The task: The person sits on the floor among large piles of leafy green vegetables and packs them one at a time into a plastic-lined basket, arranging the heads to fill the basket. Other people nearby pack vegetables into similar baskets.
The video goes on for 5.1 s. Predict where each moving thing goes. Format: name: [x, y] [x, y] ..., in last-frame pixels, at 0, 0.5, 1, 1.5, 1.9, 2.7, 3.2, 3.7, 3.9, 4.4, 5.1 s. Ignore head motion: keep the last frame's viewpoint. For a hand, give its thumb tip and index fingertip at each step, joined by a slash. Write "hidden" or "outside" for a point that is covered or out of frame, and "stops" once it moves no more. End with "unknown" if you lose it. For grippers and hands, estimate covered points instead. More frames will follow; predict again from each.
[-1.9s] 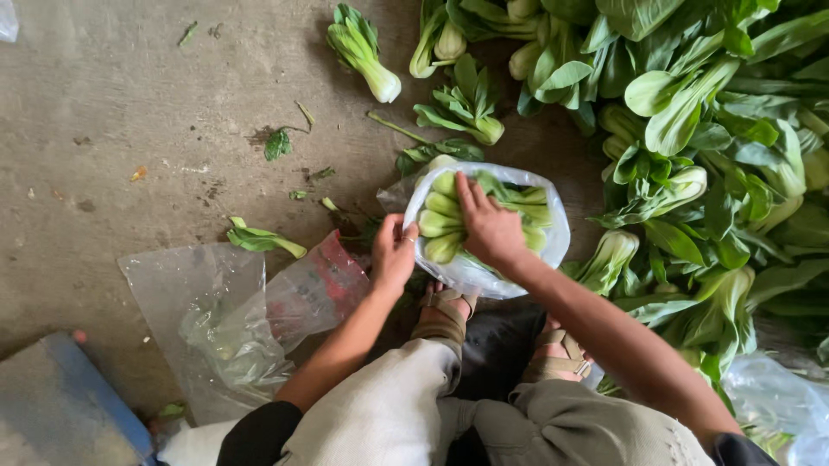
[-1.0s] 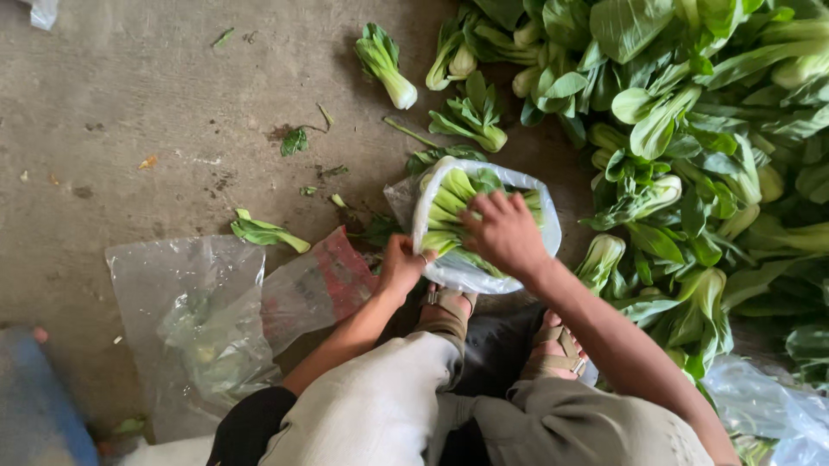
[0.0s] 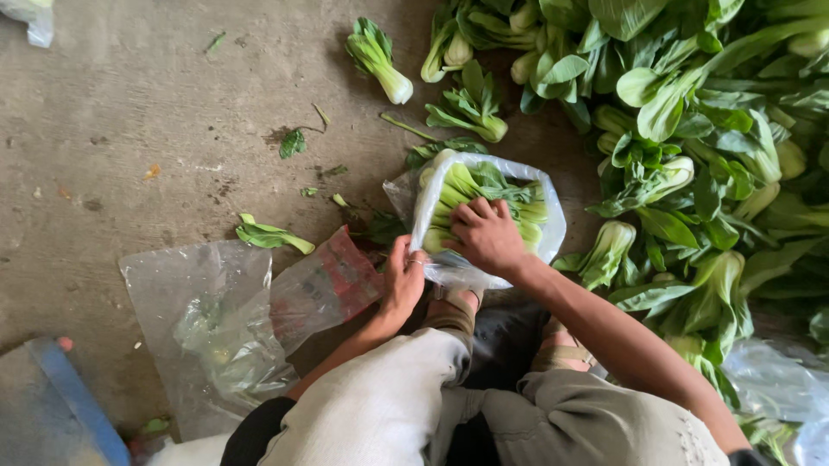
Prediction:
left hand: [422, 252]/[422, 239] [434, 210]/[412, 205] [460, 159]/[462, 154] [446, 152]/[442, 133] [440, 197]/[426, 153] [453, 240]/[428, 241] [413, 237]/[419, 233] [430, 239]/[411, 236] [427, 237]/[424, 232] [526, 216]/[538, 195] [536, 232]/[529, 188]
right hand: [445, 247]/[455, 233] [463, 206]/[470, 191] [467, 192]/[456, 171] [459, 187]/[445, 169] [465, 202]/[468, 190] [471, 256]/[459, 231] [448, 303]/[439, 278] [543, 239]/[561, 239] [542, 234]/[551, 238] [559, 176]/[564, 175] [556, 177]/[558, 169]

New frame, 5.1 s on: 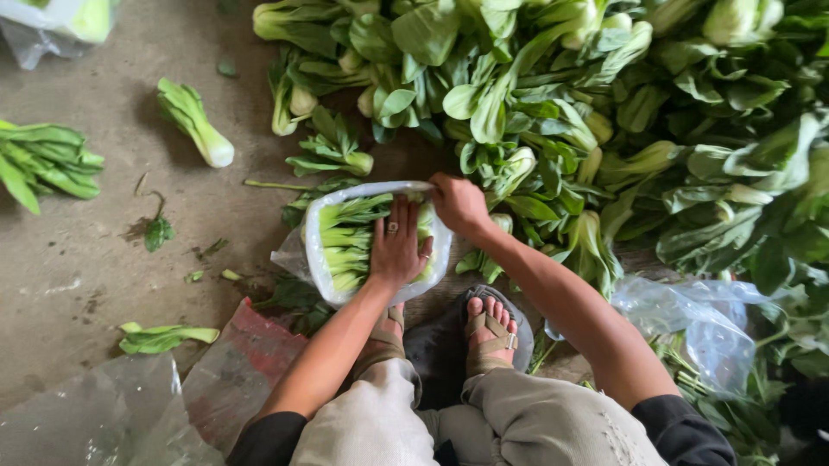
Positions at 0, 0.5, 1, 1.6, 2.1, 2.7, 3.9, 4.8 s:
white plastic bag packed with bok choy: [377, 241] [376, 247] [361, 252] [368, 249] [377, 247] stops
bunch of bok choy heads: hidden hidden hidden hidden hidden [460, 151] [442, 314] [398, 258]
left hand: [432, 241]/[412, 203] [385, 256]/[388, 233] [422, 279]/[429, 245] [425, 278]/[426, 243] [420, 232]/[427, 213] [410, 190]/[385, 202] [424, 329]/[452, 306] [424, 255]/[420, 253]
right hand: [428, 188]/[429, 181] [562, 220]/[563, 220] [432, 238]/[439, 235] [428, 268]/[447, 264] [489, 252]/[486, 239] [448, 159]/[452, 135] [449, 260]/[431, 247] [527, 133]/[517, 102]

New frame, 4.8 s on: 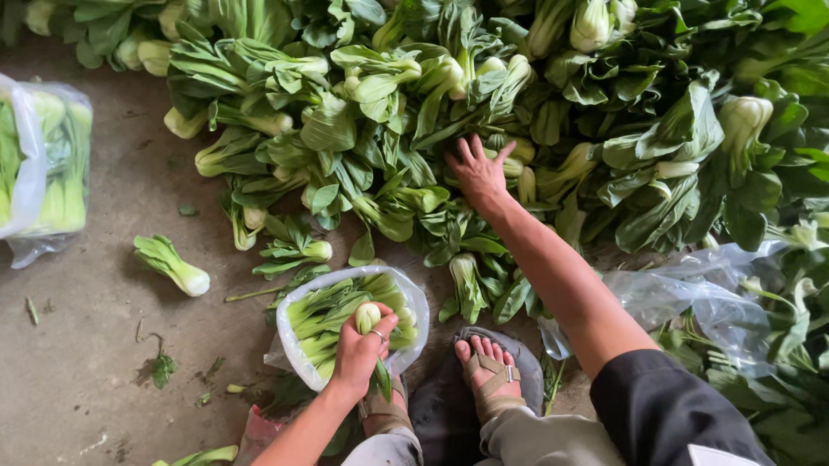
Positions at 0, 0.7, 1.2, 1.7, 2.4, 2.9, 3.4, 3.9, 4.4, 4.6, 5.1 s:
bunch of bok choy heads: [370, 329] [370, 338] [359, 333] [348, 332] [366, 343] [352, 314] [351, 321] [357, 315] [369, 310] [384, 318] [386, 321]
large leafy bok choy head: hidden hidden [529, 174] [459, 225] [518, 335] stops
small bok choy head: [499, 162] [468, 237] [455, 290] stops
left hand: [393, 318]/[390, 317] [392, 328]/[389, 327] [378, 322]/[379, 315] [368, 326]/[364, 312] [386, 329]/[380, 340] [370, 294]/[371, 287] [369, 303]/[367, 283] [396, 308]/[374, 271] [405, 318]/[365, 276] [416, 341]/[369, 277] [424, 363]/[373, 295]
right hand: [463, 172]/[444, 149] [462, 258]/[444, 220] [504, 177]/[507, 136] [523, 250]/[500, 217] [441, 187]/[446, 139] [509, 183]/[524, 173] [447, 169]/[431, 142] [480, 179]/[484, 167] [406, 336]/[389, 294] [403, 334]/[389, 288] [395, 337]/[394, 300]

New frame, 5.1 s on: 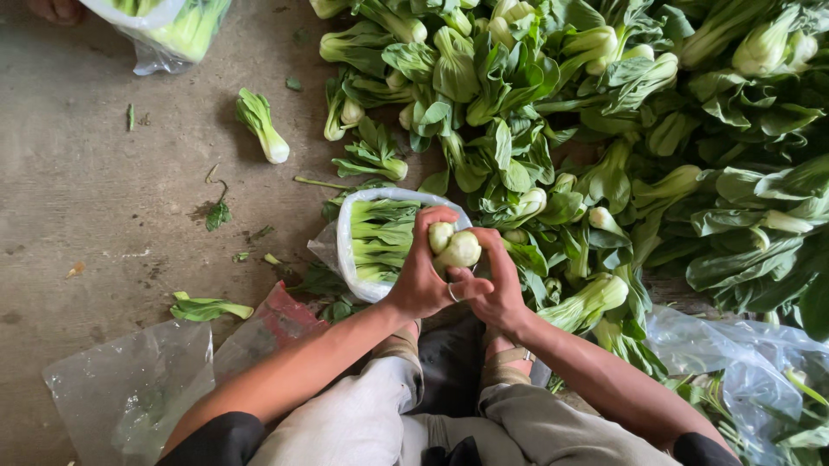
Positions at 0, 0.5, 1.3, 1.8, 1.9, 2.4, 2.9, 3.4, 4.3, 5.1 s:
bunch of bok choy heads: [453, 249] [454, 285] [404, 204] [405, 222] [413, 236] [413, 219] [420, 218] [485, 213] [460, 193] [451, 188]
left hand: [481, 295]/[453, 219] [482, 311]/[476, 257] [434, 205]/[414, 181] [429, 231]/[421, 205] [436, 243]/[430, 218] [437, 232]/[434, 192] [443, 234]/[446, 202] [506, 237]/[504, 205] [502, 213]/[460, 151] [479, 191]/[473, 155]
right hand: [452, 268]/[465, 235] [440, 297]/[434, 263] [424, 274]/[429, 222] [593, 168]/[645, 153] [592, 169]/[649, 155] [654, 147]/[676, 123] outside/[819, 67] [483, 185]/[534, 128] [517, 210]/[452, 162] [530, 191]/[468, 164]

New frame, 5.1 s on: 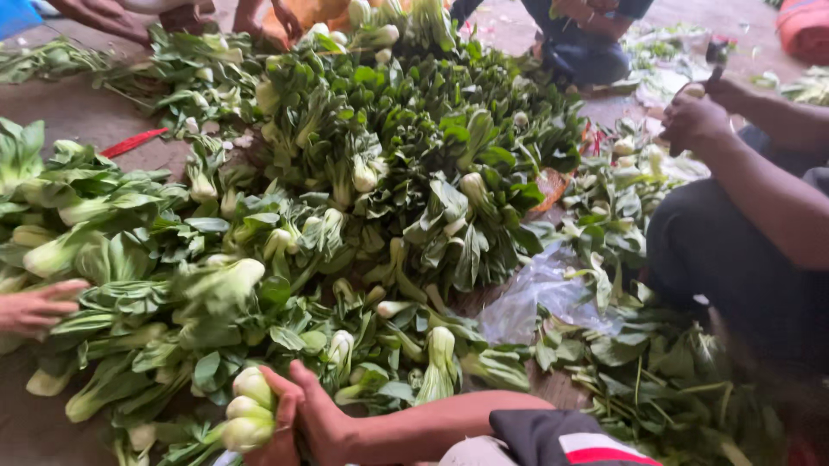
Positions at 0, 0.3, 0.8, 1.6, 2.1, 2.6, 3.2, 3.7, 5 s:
bunch of bok choy heads: [250, 409] [218, 427] [173, 436] [208, 447] outside [236, 459] [279, 437] [284, 421] outside
left hand: [279, 387]/[259, 369] [233, 417]/[236, 401] [171, 414]/[181, 403] [251, 429]/[254, 410] [136, 459]/[124, 455] [266, 442]/[260, 433] [298, 437]/[269, 422] [309, 415]/[255, 409] outside/[283, 460]
right hand: [291, 357]/[238, 384] [231, 457]/[245, 383] outside [279, 461]/[259, 420] [415, 398]/[398, 380] [332, 319]/[311, 294] [290, 397]/[277, 361] [292, 393]/[275, 352] [381, 297]/[371, 293]

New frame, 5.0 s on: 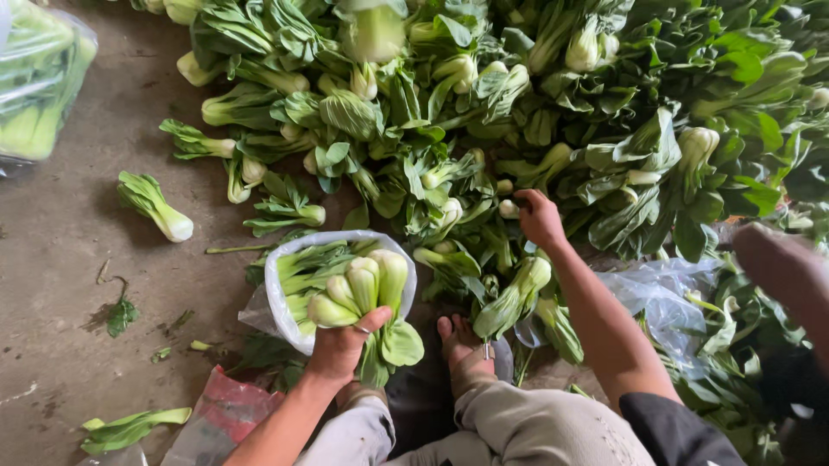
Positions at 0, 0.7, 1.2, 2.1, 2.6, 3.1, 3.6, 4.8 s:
bunch of bok choy heads: [364, 300] [355, 289] [373, 263] [426, 269] [406, 256] [307, 236] [362, 301] [359, 292]
left hand: [386, 315]/[373, 282] [375, 307]/[363, 268] [402, 285]/[389, 249] [388, 260]/[406, 212] [436, 299]/[383, 219] [337, 256]/[325, 224] [361, 323]/[340, 272] [360, 272]/[358, 249]
right hand: [517, 195]/[511, 184] [531, 158]/[557, 165] [486, 159]/[489, 124] [487, 202]/[430, 170] [479, 214]/[420, 176] [429, 192]/[400, 187] [393, 268]/[395, 264] [397, 249]/[400, 261]

